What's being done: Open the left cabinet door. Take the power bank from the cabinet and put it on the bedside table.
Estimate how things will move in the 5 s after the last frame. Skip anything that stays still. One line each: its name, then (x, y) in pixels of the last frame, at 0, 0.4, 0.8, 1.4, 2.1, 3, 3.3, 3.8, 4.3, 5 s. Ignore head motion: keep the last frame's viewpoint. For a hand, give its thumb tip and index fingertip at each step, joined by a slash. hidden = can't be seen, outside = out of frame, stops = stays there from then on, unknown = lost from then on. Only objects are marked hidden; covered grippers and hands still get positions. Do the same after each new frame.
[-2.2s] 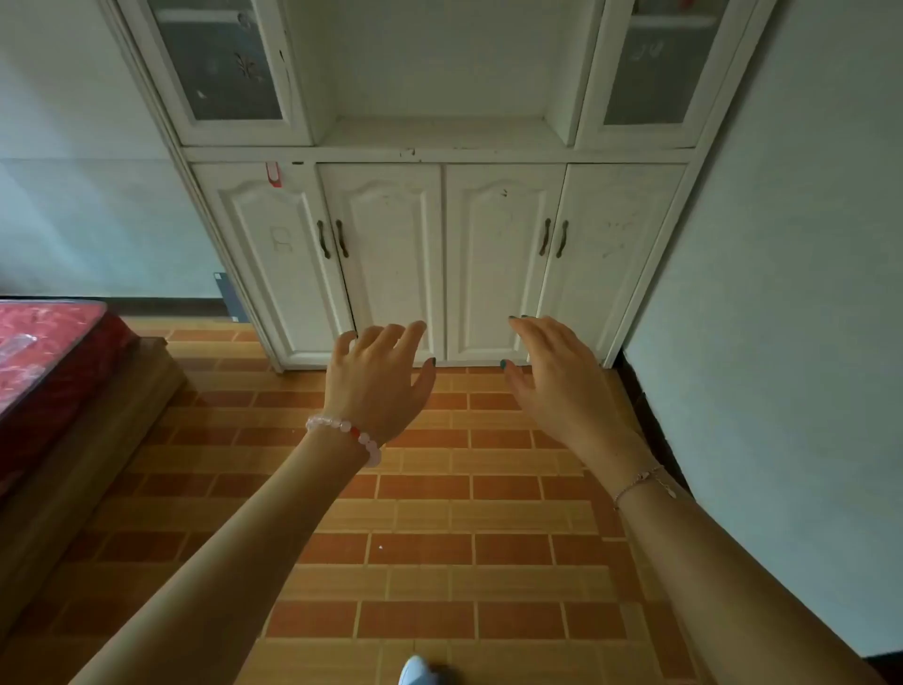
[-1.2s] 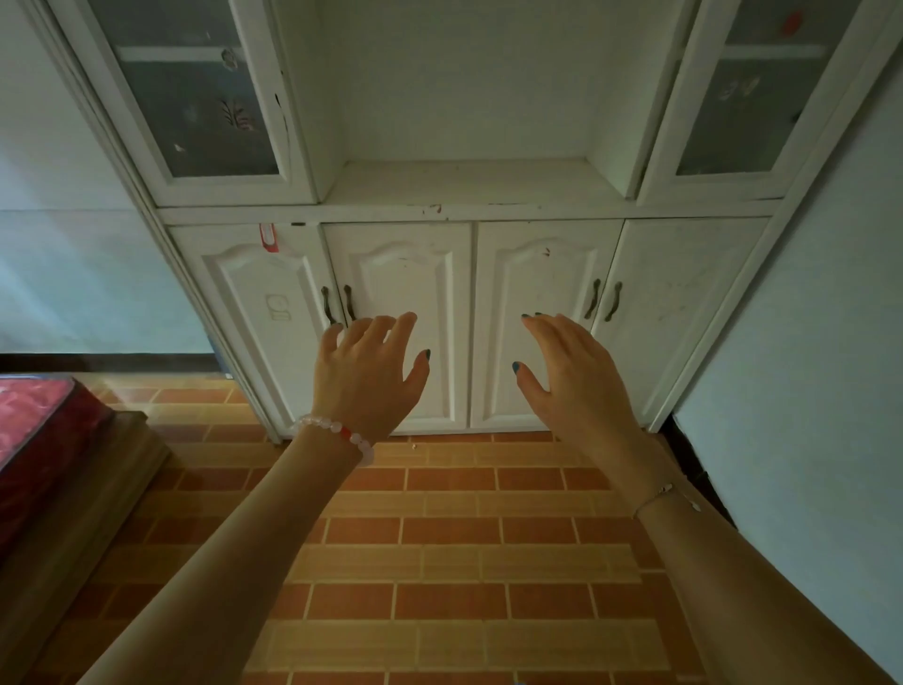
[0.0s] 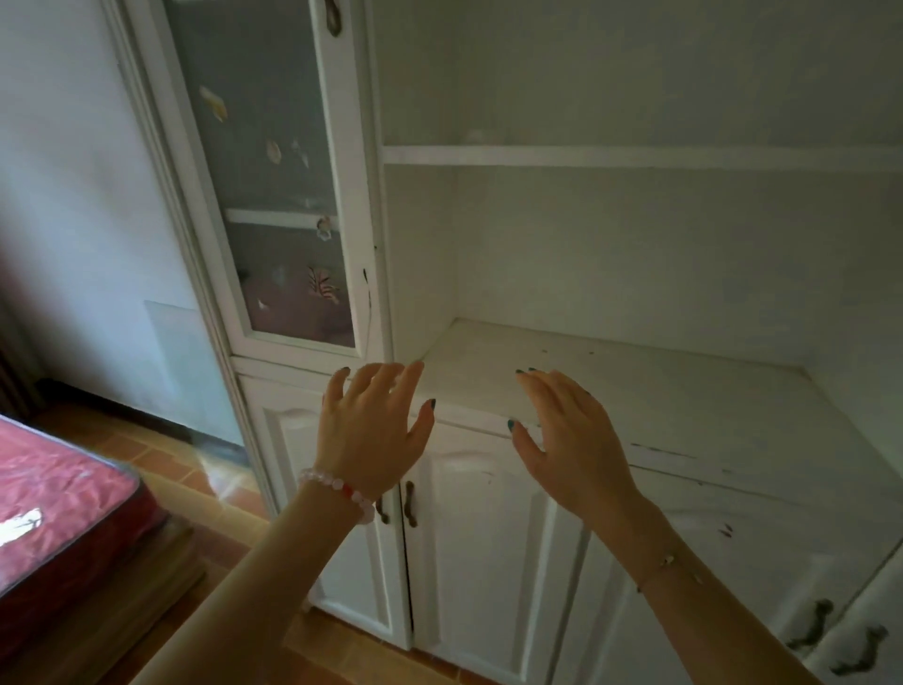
white-framed glass cabinet door with stickers: (268, 177) (268, 177) (268, 177) (268, 177) (237, 63) (39, 75) (33, 87) (51, 78) (110, 255) (110, 255)
left hand: (429, 402)/(413, 377) (350, 297)/(345, 287) (327, 249)/(317, 234) (327, 74)/(344, 15) outside outside outside outside outside (139, 317)/(146, 288)
right hand: (515, 418)/(524, 378) (416, 310)/(429, 282) (372, 238)/(384, 211) (383, 157)/(388, 125) (385, 166)/(390, 138) (102, 230)/(111, 172) (22, 224)/(28, 161) (40, 232)/(42, 174) (96, 272)/(108, 221) (234, 329)/(245, 289)

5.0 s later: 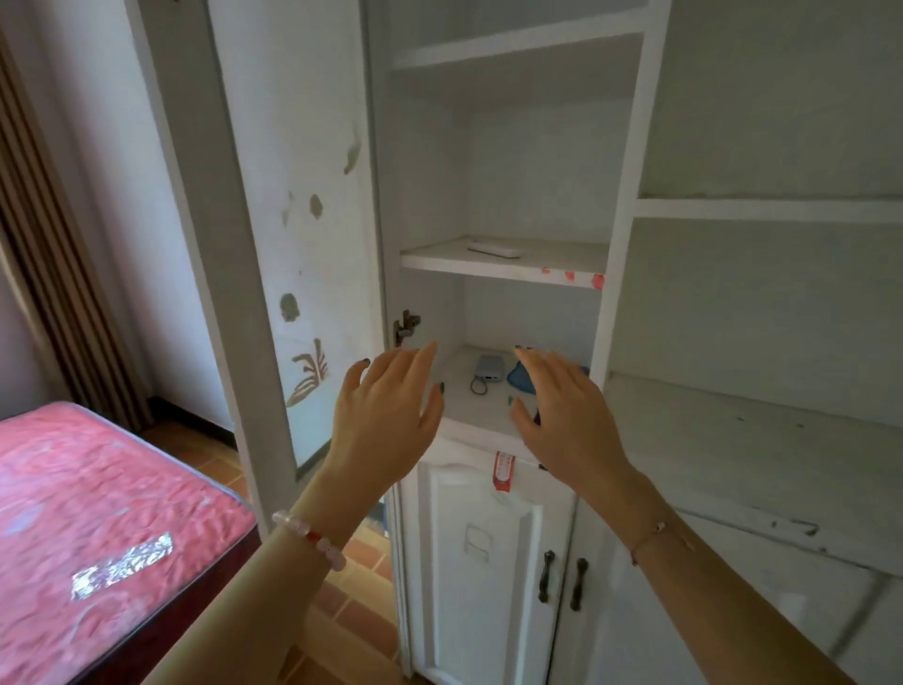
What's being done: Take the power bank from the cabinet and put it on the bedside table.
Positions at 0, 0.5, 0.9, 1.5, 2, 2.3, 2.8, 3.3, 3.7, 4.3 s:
white power bank with loop strap: (490, 367) (490, 367) (490, 367) (490, 367) (487, 362) (487, 368) (480, 383) (497, 411) (509, 433) (507, 452)
left hand: (434, 384)/(427, 350) (459, 401)/(452, 372) (469, 390)/(465, 365) (449, 394)/(442, 369) (449, 385)/(442, 373) (446, 392)/(439, 380) (463, 380)/(465, 373) (456, 391)/(479, 399) (466, 408)/(490, 418) (460, 429)/(481, 437)
right hand: (514, 399)/(521, 354) (510, 407)/(522, 372) (512, 406)/(524, 379) (473, 377)/(489, 360) (473, 371)/(494, 363) (478, 377)/(497, 364) (467, 401)/(494, 366) (480, 432)/(518, 390) (489, 452)/(531, 412) (491, 481)/(526, 435)

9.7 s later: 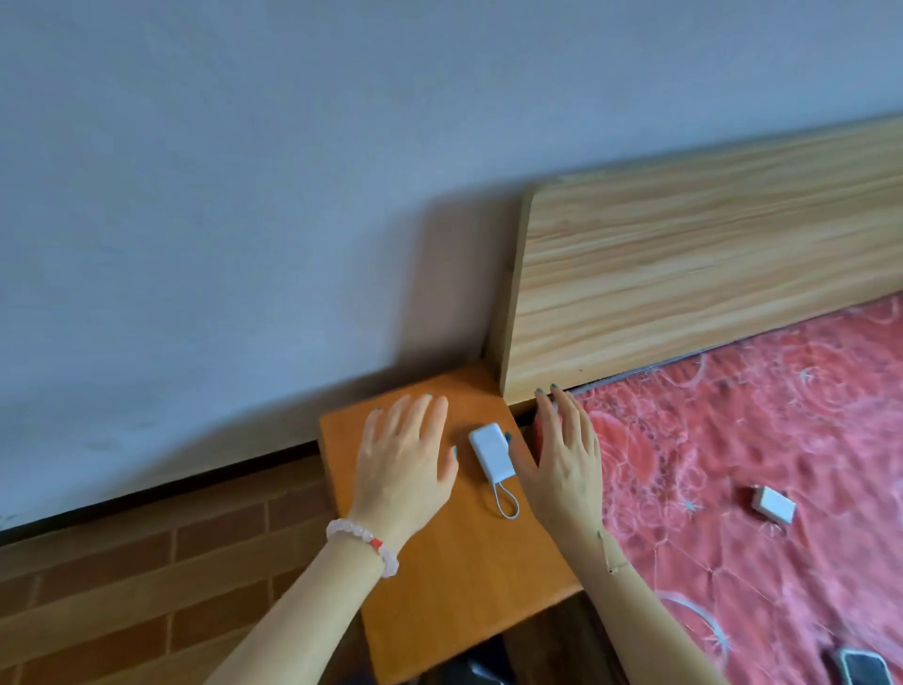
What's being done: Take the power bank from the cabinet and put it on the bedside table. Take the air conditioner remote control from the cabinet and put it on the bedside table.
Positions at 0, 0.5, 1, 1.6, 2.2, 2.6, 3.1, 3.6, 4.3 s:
left hand: (450, 458)/(438, 409) (423, 546)/(443, 448) outside unknown
right hand: (514, 431)/(541, 396) (551, 590)/(624, 525) unknown

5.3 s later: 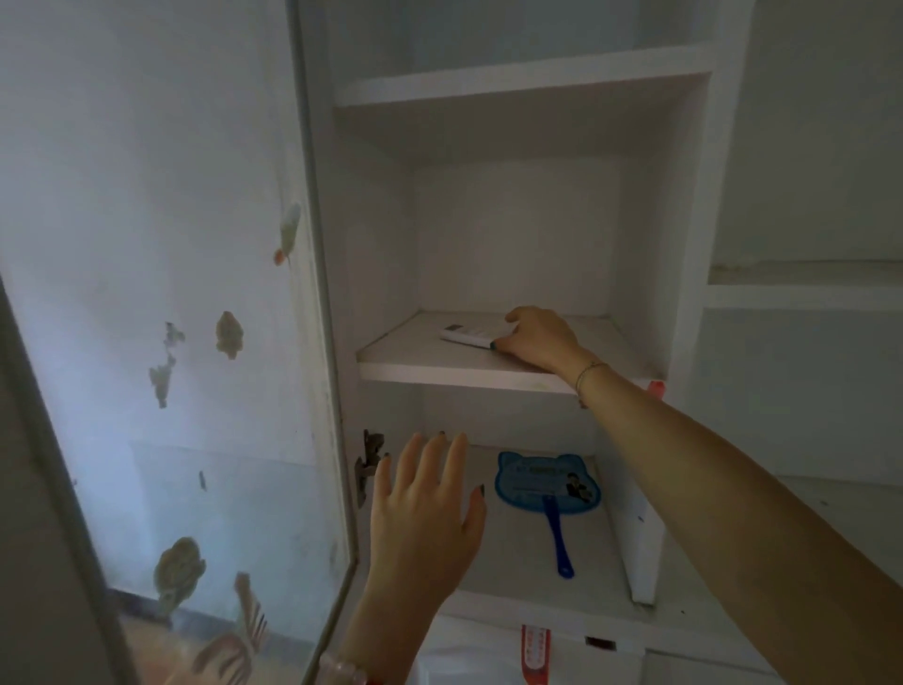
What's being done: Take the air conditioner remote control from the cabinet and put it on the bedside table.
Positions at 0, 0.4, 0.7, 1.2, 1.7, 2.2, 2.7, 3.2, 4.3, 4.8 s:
white air conditioner remote control: (481, 336) (508, 360) (542, 473) (554, 622) outside outside hidden hidden hidden hidden
left hand: (475, 489)/(458, 448) (488, 464)/(470, 412) (464, 474)/(478, 456) (433, 590)/(490, 586) outside unknown
right hand: (494, 342)/(507, 314) (530, 378)/(548, 333) (570, 514)/(586, 457) outside/(602, 614) outside unknown

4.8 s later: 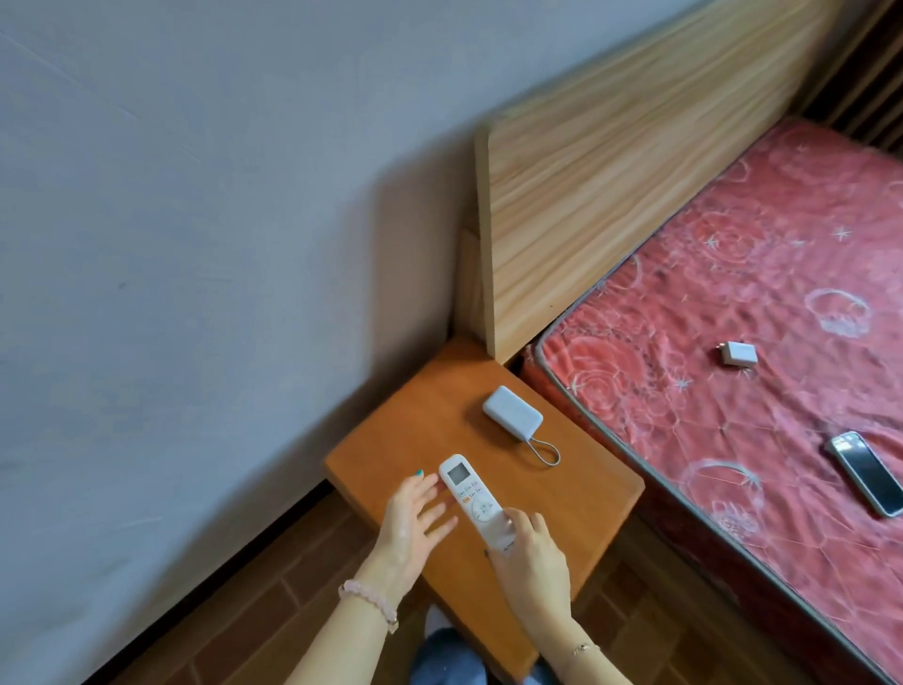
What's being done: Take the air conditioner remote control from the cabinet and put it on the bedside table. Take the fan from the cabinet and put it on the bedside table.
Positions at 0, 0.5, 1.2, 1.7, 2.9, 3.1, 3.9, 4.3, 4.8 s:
white air conditioner remote control: (477, 501) (457, 454) (453, 458) (450, 468) (450, 468) (450, 468) hidden hidden hidden
left hand: (425, 475)/(438, 475) (387, 462)/(388, 446) (416, 504)/(402, 479) (440, 480)/(414, 439) unknown
right hand: (490, 535)/(503, 504) (473, 477)/(478, 456) (470, 484)/(476, 461) (530, 430)/(534, 401) unknown

